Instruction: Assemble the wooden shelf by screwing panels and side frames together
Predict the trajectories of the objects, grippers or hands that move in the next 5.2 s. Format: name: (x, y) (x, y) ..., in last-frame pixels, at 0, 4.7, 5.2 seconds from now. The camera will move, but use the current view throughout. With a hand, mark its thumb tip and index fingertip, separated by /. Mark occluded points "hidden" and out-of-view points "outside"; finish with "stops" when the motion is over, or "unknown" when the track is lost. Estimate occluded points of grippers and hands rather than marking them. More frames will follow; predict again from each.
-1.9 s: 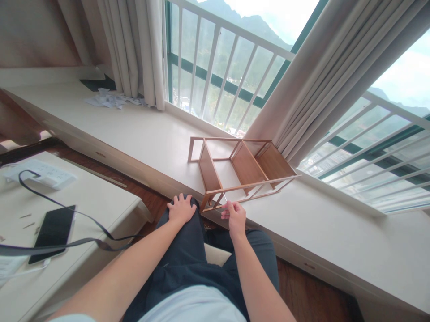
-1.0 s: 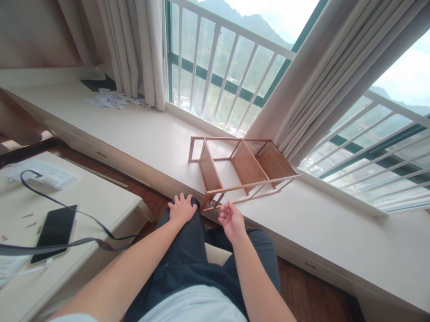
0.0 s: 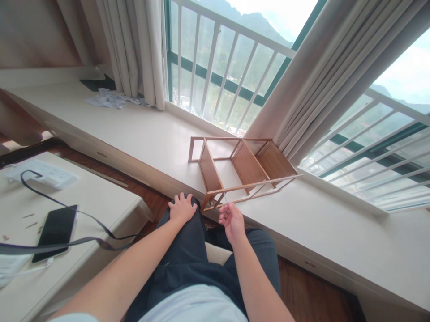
left hand: (195, 203)/(192, 197) (173, 256)/(191, 246) (179, 254)/(200, 246)

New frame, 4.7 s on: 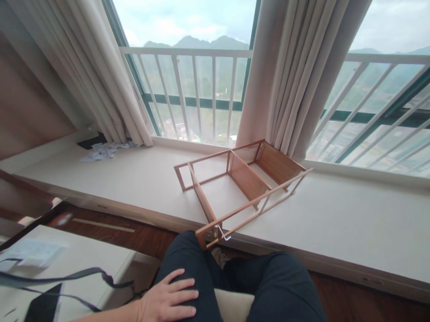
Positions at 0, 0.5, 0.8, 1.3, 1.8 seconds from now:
left hand: outside/(193, 314) outside/(201, 316) outside/(206, 307) outside/(202, 310) outside/(202, 308)

